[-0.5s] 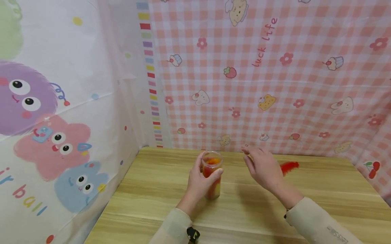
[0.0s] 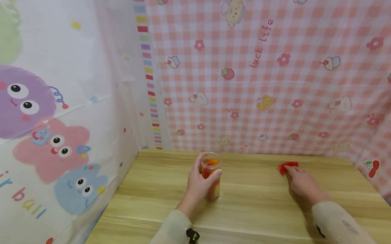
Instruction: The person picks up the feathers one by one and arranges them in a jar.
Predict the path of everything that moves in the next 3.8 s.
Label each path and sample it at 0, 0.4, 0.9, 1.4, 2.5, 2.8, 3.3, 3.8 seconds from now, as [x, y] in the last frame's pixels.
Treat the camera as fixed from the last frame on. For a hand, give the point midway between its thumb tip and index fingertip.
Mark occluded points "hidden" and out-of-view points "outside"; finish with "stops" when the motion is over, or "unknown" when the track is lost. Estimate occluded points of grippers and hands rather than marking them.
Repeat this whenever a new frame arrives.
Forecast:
red feather: [288, 166] [284, 168] [269, 180] [269, 180] [219, 147] [218, 151] [209, 165] [208, 167]
right hand: [282, 168] [277, 175] [267, 186] [274, 176] [236, 144] [227, 143] [211, 155] [210, 149]

